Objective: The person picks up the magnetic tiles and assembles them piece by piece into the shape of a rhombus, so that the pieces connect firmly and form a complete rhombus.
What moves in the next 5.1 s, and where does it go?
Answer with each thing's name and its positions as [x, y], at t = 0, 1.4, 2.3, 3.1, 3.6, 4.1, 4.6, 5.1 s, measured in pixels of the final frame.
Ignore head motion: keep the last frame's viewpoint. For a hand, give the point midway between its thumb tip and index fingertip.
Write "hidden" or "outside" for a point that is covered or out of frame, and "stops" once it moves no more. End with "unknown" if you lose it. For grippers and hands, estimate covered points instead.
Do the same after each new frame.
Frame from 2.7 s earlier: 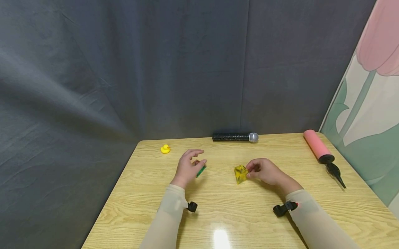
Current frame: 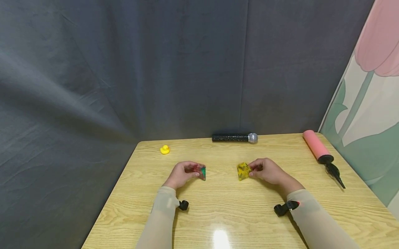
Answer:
red and green magnetic tile pyramid: [201, 171] [211, 173] [219, 176] [224, 177] stops
yellow magnetic tile pyramid: [243, 171] [242, 172] [239, 174] [238, 176] stops
left hand: [204, 170] [214, 172] [222, 175] [226, 176] stops
right hand: [253, 171] [252, 172] [249, 175] stops

